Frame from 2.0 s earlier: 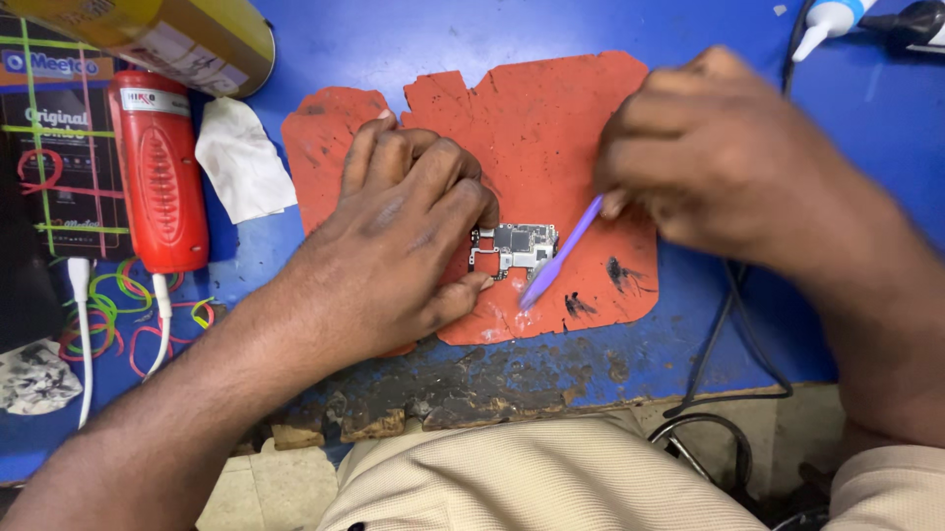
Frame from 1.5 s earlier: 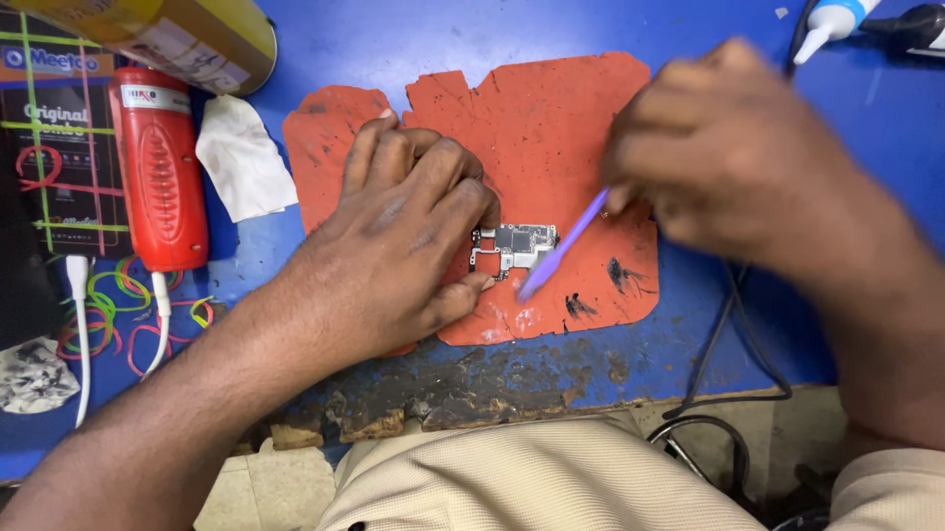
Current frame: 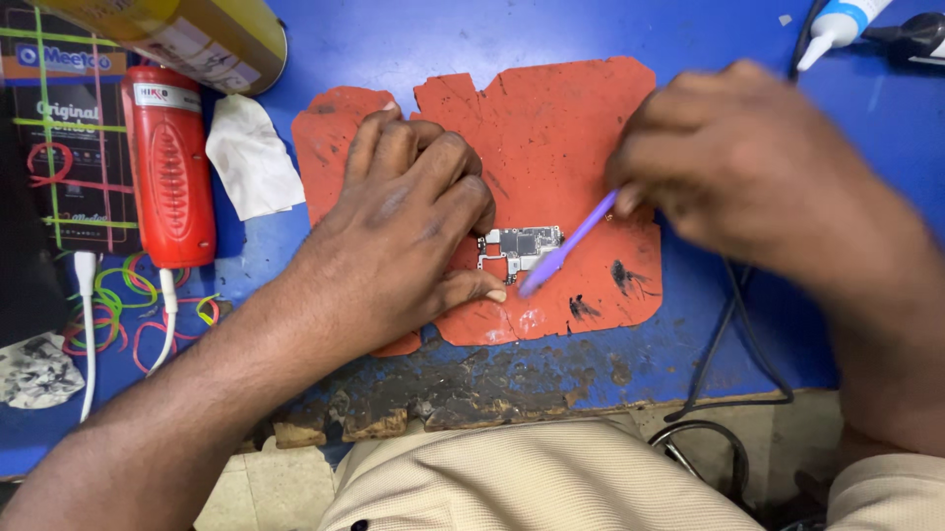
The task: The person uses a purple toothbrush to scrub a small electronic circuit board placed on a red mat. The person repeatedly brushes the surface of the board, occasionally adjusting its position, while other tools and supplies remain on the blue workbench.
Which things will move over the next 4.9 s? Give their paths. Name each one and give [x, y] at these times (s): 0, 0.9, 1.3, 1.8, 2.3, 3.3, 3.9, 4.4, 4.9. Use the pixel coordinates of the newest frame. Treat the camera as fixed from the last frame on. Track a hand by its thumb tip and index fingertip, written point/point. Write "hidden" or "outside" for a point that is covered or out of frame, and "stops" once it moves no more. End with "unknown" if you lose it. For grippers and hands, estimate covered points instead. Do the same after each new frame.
purple toothbrush: [585, 227] [603, 194] [595, 216] [622, 183] [585, 212] [590, 220] [591, 228] [594, 219] [603, 202]
left hand: [488, 303]/[471, 215] [488, 296]/[476, 210] [475, 288]/[477, 209] [487, 291]/[480, 209] [488, 293]/[492, 226] [487, 294]/[481, 228] stops
right hand: [636, 191]/[622, 172] [666, 165]/[651, 156] [670, 183]/[661, 167] [663, 168]/[663, 151] [658, 168]/[658, 158] [661, 177]/[658, 163] [661, 178]/[658, 174] [652, 179]/[660, 168] [660, 170]/[653, 165]

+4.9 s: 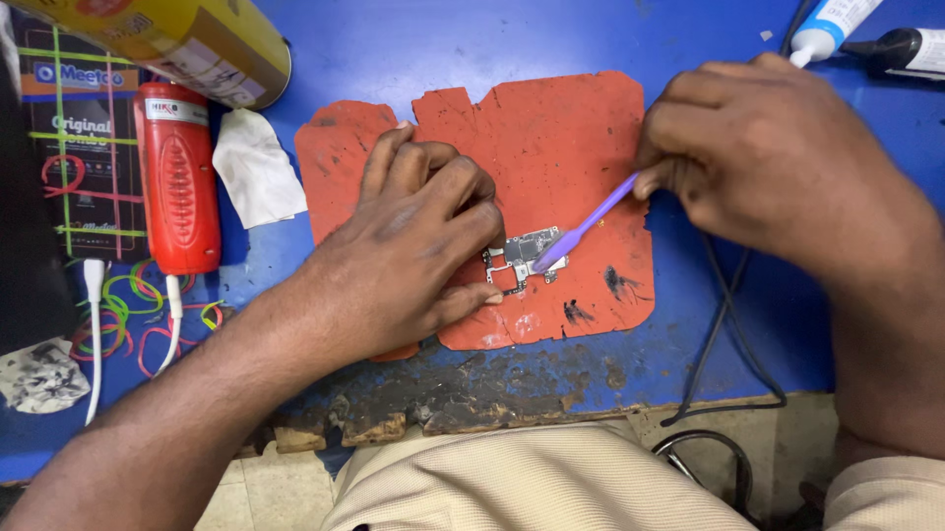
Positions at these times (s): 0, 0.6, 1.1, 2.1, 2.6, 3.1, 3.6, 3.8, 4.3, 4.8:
purple toothbrush: [598, 214] [585, 215] [589, 208] [620, 155] [545, 258] [563, 230] [560, 226] [536, 255] [557, 225] [560, 206]
small circuit board: [526, 257] [524, 257] [526, 257] [518, 275] [505, 291] [505, 291] [508, 292] [504, 291] stops
left hand: [489, 304]/[480, 241] [490, 303]/[479, 243] [482, 292]/[496, 224] [479, 300]/[485, 240] [463, 302]/[474, 246] [449, 285]/[474, 252] [451, 281]/[479, 252] [460, 283]/[477, 245] [452, 277]/[479, 245] [455, 274]/[493, 215]
right hand: [653, 183]/[646, 178] [642, 190]/[636, 192] [632, 181]/[643, 176] [664, 122]/[684, 110] [627, 197]/[606, 215] [620, 188]/[606, 210] [612, 184]/[606, 198] [625, 189]/[604, 213] [626, 180]/[610, 198] [614, 184]/[607, 192]

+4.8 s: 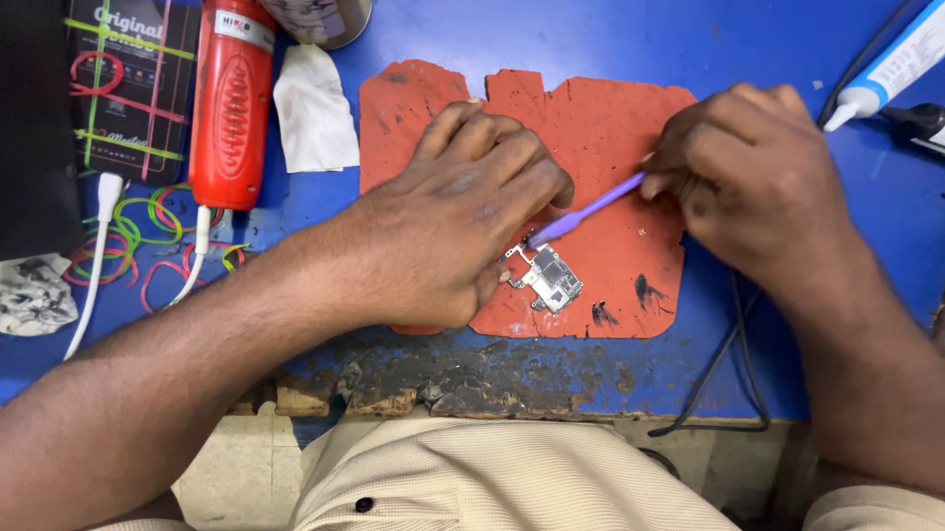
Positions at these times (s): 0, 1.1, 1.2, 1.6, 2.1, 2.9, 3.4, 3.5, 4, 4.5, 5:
purple toothbrush: [602, 202] [606, 200] [581, 230] [600, 206] [592, 231] [592, 257] [601, 252] [599, 257] [598, 270] [611, 247] [620, 227]
left hand: [497, 253]/[553, 198] [485, 255]/[540, 209] [490, 256]/[539, 218] [483, 254]/[539, 217] [480, 257]/[533, 229] [479, 261]/[533, 227] [476, 268]/[534, 229] [480, 262]/[535, 228] [477, 267]/[536, 228] [478, 267]/[534, 230] [480, 267]/[531, 235]
right hand: [657, 189]/[655, 194] [652, 190]/[654, 195] [647, 188]/[651, 198] [663, 186]/[658, 192] [681, 199]/[667, 208] [665, 208]/[661, 218] [663, 222]/[664, 219] [674, 220]/[663, 220] [675, 234]/[666, 228] [671, 211]/[670, 215] [662, 205]/[663, 207]

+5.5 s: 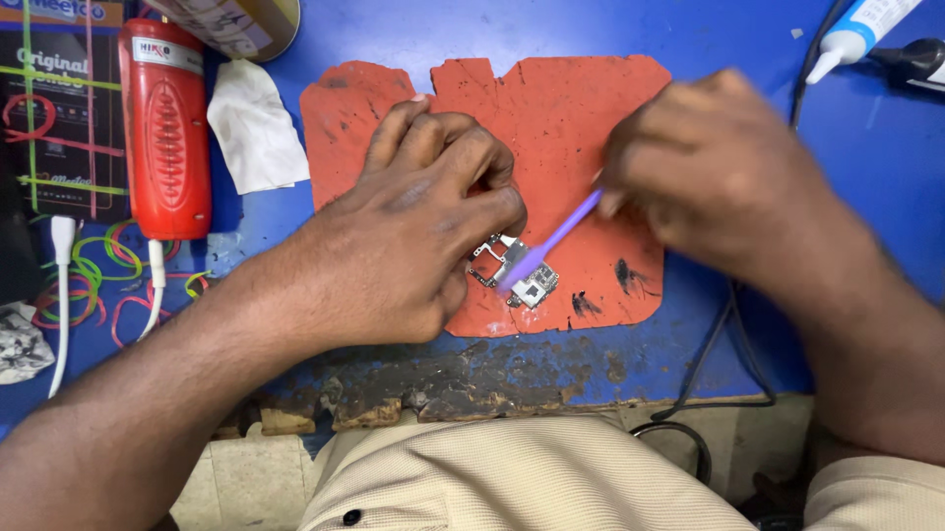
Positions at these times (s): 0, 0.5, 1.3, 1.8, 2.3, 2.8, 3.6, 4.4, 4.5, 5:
purple toothbrush: [565, 227] [543, 239] [551, 237] [588, 207] [581, 236] [576, 251] [603, 231] [578, 235] [593, 216] [577, 233]
right hand: [627, 192]/[622, 192] [643, 187]/[613, 194] [634, 182]/[618, 199] [646, 185]/[638, 197] [663, 194]/[642, 207] [645, 209]/[634, 211] [674, 208]/[638, 209] [654, 191]/[636, 202] [661, 187]/[642, 195] [648, 192]/[638, 204]

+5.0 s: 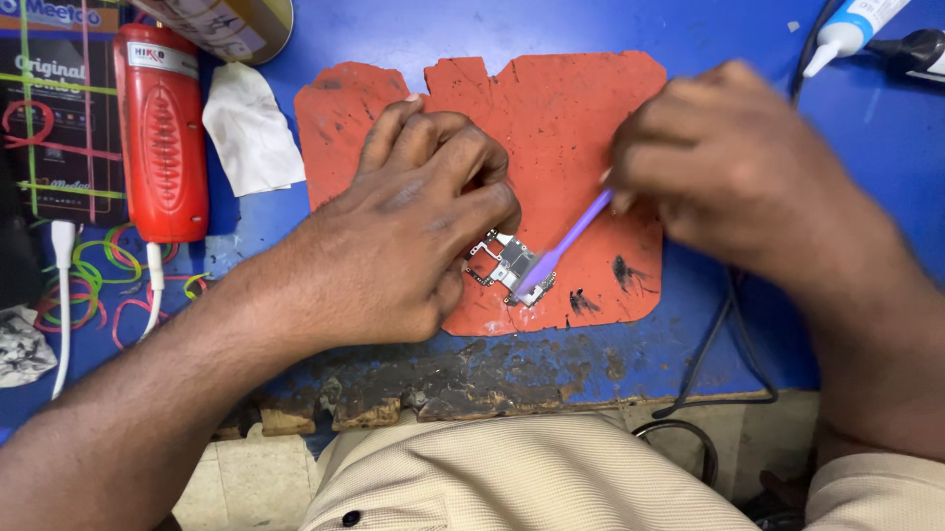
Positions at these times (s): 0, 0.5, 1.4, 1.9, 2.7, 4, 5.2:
purple toothbrush: [577, 229] [555, 242] [543, 240] [587, 205] [586, 222] [617, 193] [561, 245]
left hand: [445, 266]/[494, 224] [445, 269]/[495, 226] [448, 271]/[494, 225] [444, 266]/[496, 226] [447, 265]/[495, 224] [446, 270]/[495, 224] [454, 280]/[518, 221]
right hand: [649, 187]/[639, 200] [644, 188]/[620, 199] [636, 178]/[609, 189] [650, 184]/[638, 190] [651, 188]/[637, 194] [683, 154]/[671, 159] [633, 200]/[623, 207]

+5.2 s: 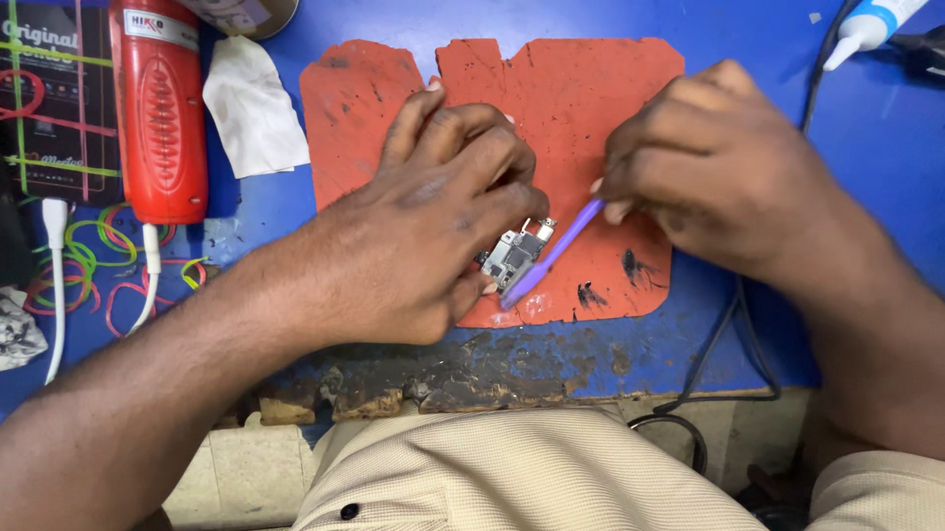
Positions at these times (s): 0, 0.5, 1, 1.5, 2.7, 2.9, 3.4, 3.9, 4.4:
purple toothbrush: [567, 239] [591, 197] [547, 246] [573, 201] [588, 179] [557, 222] [551, 226] [575, 189] [539, 236]
right hand: [640, 193]/[631, 201] [638, 168]/[628, 180] [643, 197]/[621, 203] [647, 182]/[633, 182] [642, 164]/[629, 174] [646, 187]/[620, 192] [635, 184]/[618, 189] [627, 177]/[621, 177] [633, 200]/[612, 201]

